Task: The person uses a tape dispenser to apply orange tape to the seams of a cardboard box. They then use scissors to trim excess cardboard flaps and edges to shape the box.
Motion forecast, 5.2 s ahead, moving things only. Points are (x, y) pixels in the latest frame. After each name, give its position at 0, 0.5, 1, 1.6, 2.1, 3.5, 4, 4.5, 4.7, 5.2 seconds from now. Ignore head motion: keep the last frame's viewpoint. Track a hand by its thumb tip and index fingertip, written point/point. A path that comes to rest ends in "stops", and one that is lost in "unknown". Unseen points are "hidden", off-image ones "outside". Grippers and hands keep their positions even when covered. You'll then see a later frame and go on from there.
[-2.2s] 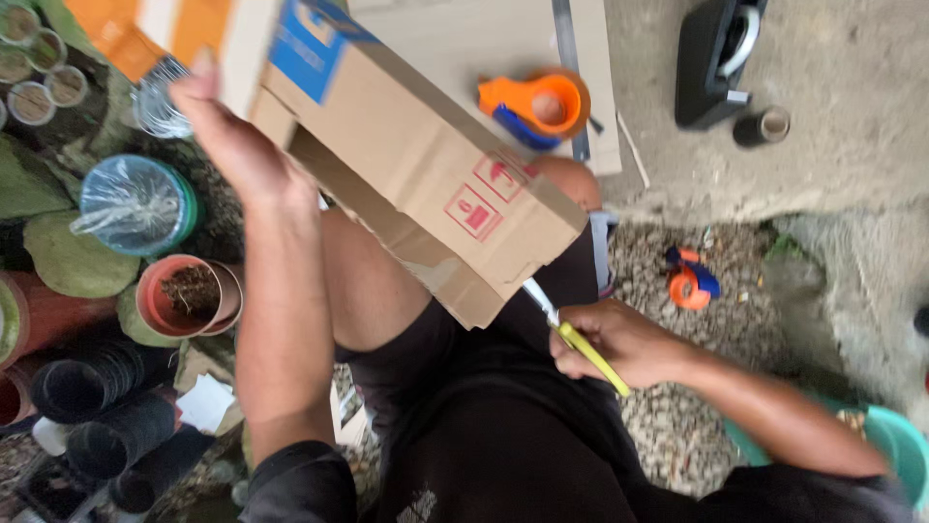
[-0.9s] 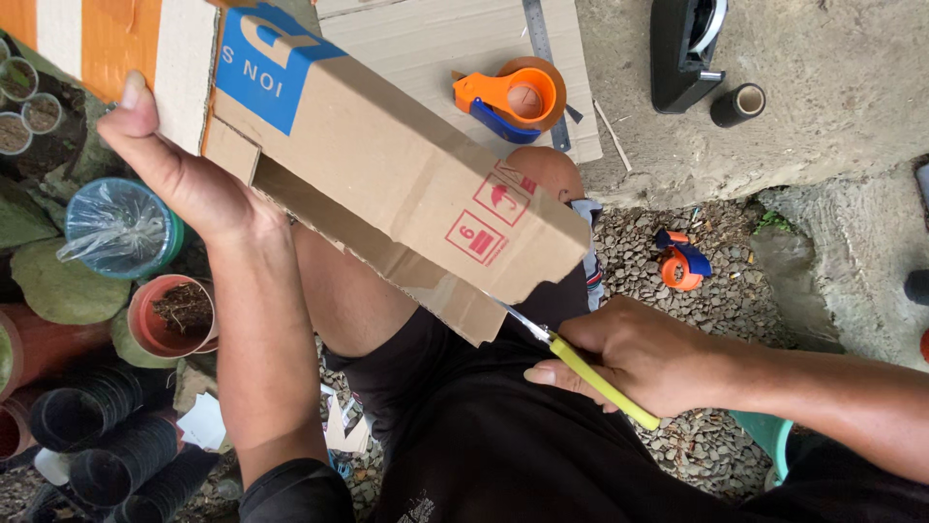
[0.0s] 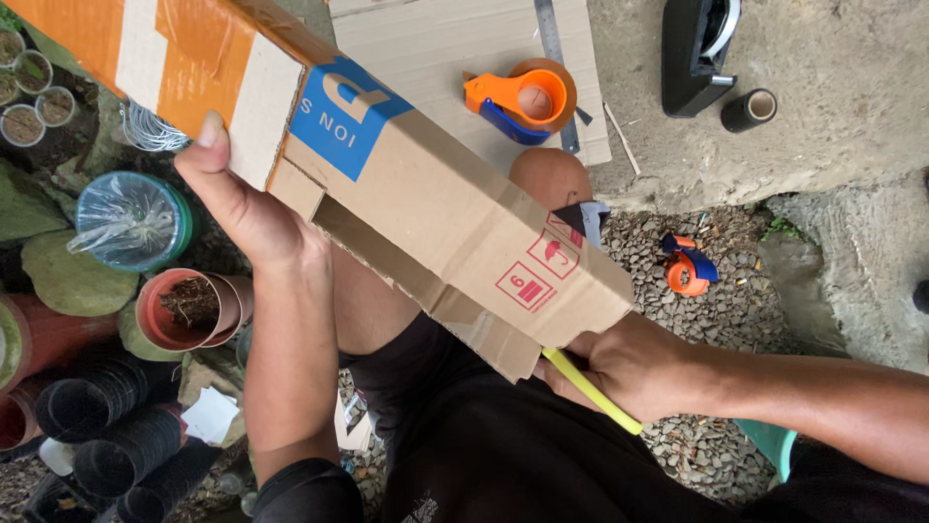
long cardboard box with orange tape: (341, 153) (355, 158) (371, 162) (371, 163) (388, 167) (468, 210) (502, 176) (469, 204) stops
yellow-handled scissors: (557, 359) (545, 394) (573, 374) (552, 356) (550, 354) (594, 374) (604, 273) (600, 373) (634, 425) (595, 389)
left hand: (206, 135)/(235, 79) (218, 128)/(251, 79) (243, 147)/(270, 94) (246, 144)/(270, 90) (264, 146)/(287, 95) (376, 179)/(404, 162) (415, 184)/(449, 160) (377, 174)/(424, 147) (359, 169)/(395, 136) (361, 163)/(396, 142)
right hand: (542, 376)/(544, 369) (558, 452)/(549, 408) (551, 378)/(562, 395) (543, 374)/(553, 381) (550, 381)/(554, 381) (546, 361)/(563, 362) (586, 298)/(609, 298) (564, 386)/(554, 322) (591, 419)/(564, 342) (624, 421)/(609, 322)

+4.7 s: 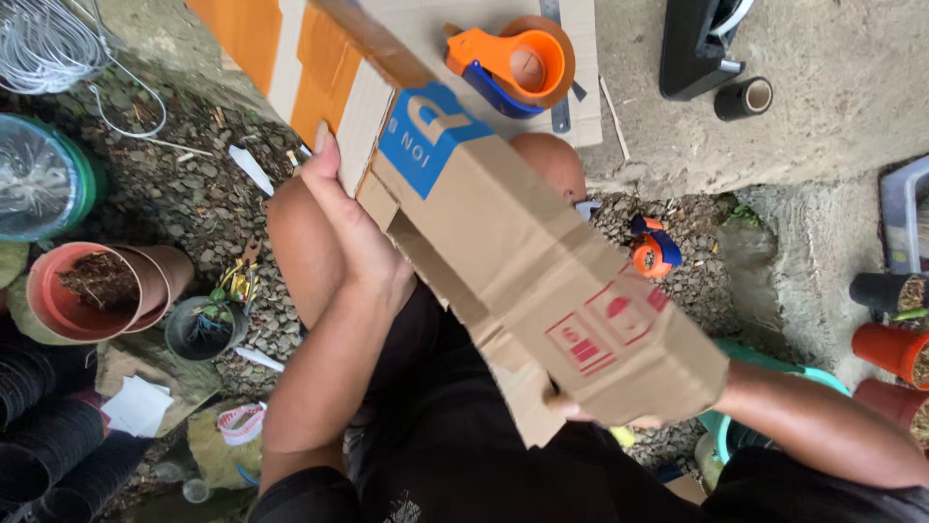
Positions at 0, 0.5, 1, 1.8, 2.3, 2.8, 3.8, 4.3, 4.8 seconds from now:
long cardboard box with orange tape: (450, 189) (453, 192) (461, 204) (466, 210) (462, 203) (468, 217) (478, 240) (481, 228) (489, 242)
yellow-handled scissors: (617, 431) (582, 398) (573, 390) hidden hidden hidden hidden (604, 429) (613, 446)
left hand: (322, 146)/(365, 102) (326, 142)/(371, 116) (333, 160)/(379, 127) (324, 165)/(393, 124) (327, 171)/(383, 126) (330, 176)/(387, 129) (335, 198)/(393, 146) (349, 187)/(400, 144) (358, 197)/(389, 145)
right hand: (572, 421)/(550, 345) (608, 428)/(601, 331) (616, 428)/(611, 332) (575, 392)/(572, 307) (569, 379)/(562, 301) (568, 383)/(562, 309) (569, 388)/(560, 323) (571, 386)/(560, 327) (572, 387)/(558, 332)

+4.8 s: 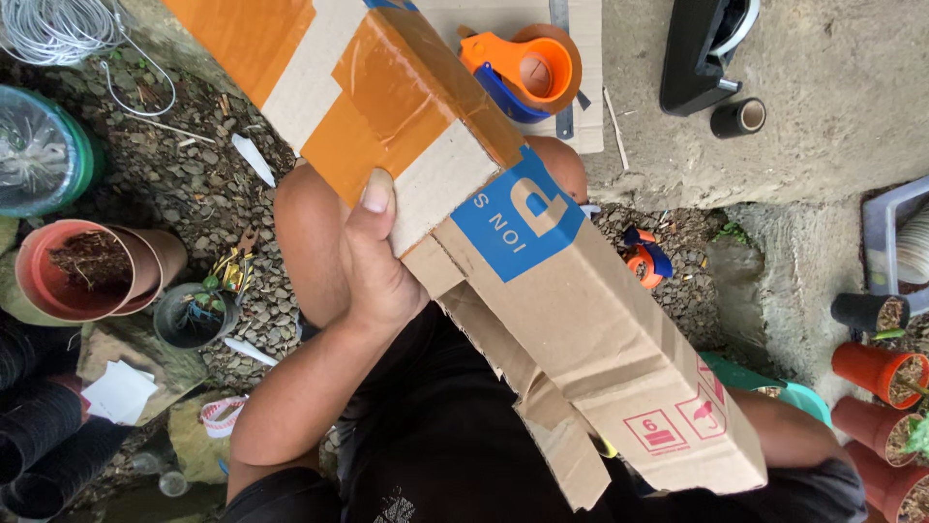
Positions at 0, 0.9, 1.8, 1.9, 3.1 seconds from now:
long cardboard box with orange tape: (493, 240) (490, 236) (427, 180) (419, 177) (414, 191)
yellow-handled scissors: (604, 447) (570, 407) hidden hidden hidden
left hand: (370, 188)/(401, 141) (381, 192)/(413, 153) (289, 140)/(355, 107) (290, 145)/(357, 114) (283, 170)/(345, 123)
right hand: (566, 388)/(554, 334) (568, 385)/(552, 341) (511, 312)/(491, 296) (507, 311)/(486, 298) (516, 315)/(496, 311)

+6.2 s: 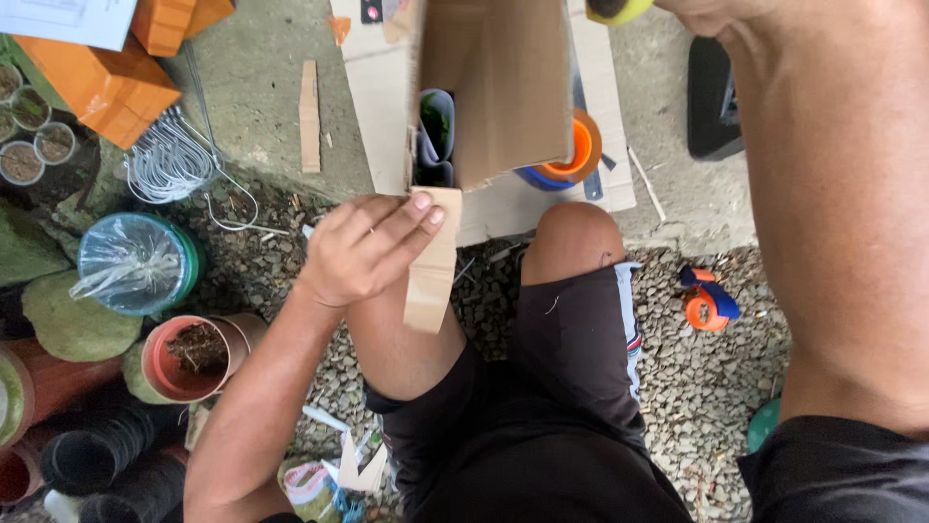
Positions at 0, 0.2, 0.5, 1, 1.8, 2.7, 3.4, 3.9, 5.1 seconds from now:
long cardboard box with orange tape: (472, 123) (495, 96) (482, 103) (483, 175) (409, 193) (444, 173) (454, 149) (444, 96) (495, 181)
yellow-handled scissors: hidden outside outside outside (630, 135) (586, 179) outside outside (717, 17)
left hand: (421, 226)/(437, 210) (426, 245)/(444, 217) (468, 241)/(406, 196) (503, 300)/(454, 219) (337, 158)/(374, 164) (449, 194)/(402, 133) (434, 184)/(415, 102) (508, 194)/(342, 114) (437, 224)/(445, 98)

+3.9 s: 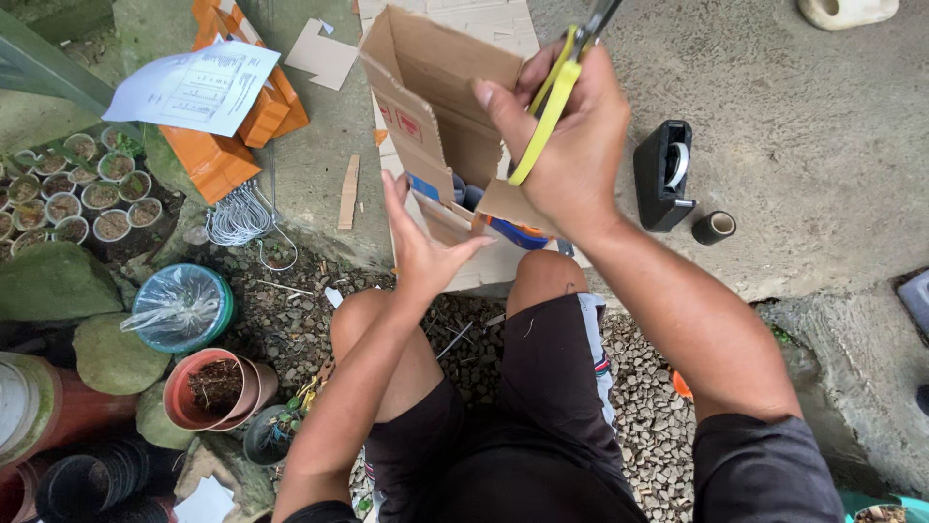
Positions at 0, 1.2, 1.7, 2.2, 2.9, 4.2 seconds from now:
long cardboard box with orange tape: (443, 153) (475, 209) (516, 178) (415, 200) (317, 178) (296, 189)
yellow-handled scissors: (570, 65) (572, 100) (765, 120) (604, 259) (552, 377) (519, 353)
left hand: (491, 239)/(379, 172) (437, 258)/(446, 166) (445, 234)/(440, 212) (373, 180)/(395, 147) (318, 130)/(327, 84) (288, 161)/(283, 102)
right hand: (484, 90)/(530, 81) (526, 147)/(549, 130) (659, 140)/(686, 137) (551, 264)/(557, 258) (541, 404)/(545, 402) (501, 402)/(546, 386)

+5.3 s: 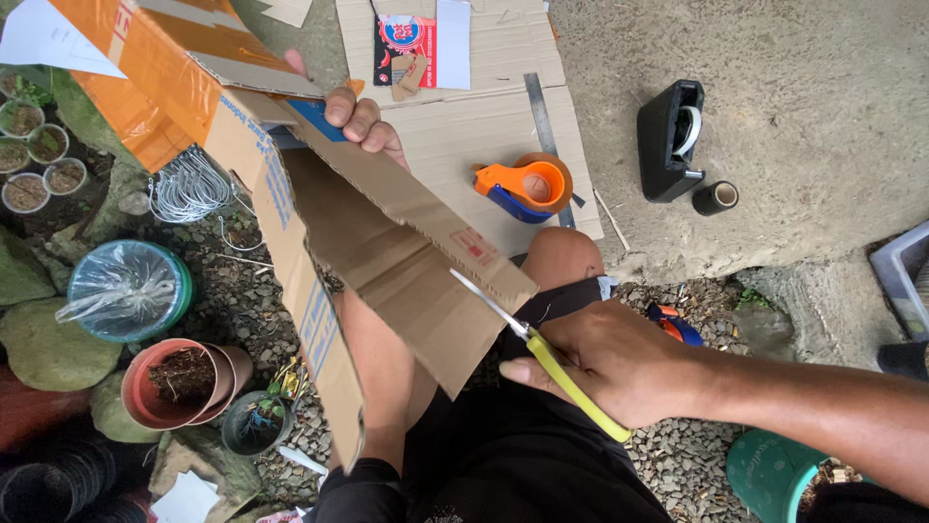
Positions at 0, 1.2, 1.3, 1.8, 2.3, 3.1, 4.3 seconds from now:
long cardboard box with orange tape: (298, 160) (304, 163) (302, 163) (300, 167) (308, 171) (280, 195) (316, 183)
yellow-handled scissors: (534, 340) (523, 333) (522, 336) (517, 340) (500, 352) (514, 382) (504, 353)
left hand: (283, 116)/(278, 41) (299, 115)/(292, 42) (298, 114)/(291, 44) (305, 118)/(296, 51) (314, 124)/(310, 64) (290, 142)/(287, 70) (298, 146)/(316, 82)
right hand: (513, 376)/(557, 372) (506, 377)/(532, 362) (511, 397)/(518, 368) (534, 384)/(536, 390) (497, 389)/(535, 397) (510, 413)/(539, 422) (496, 379)/(520, 404)

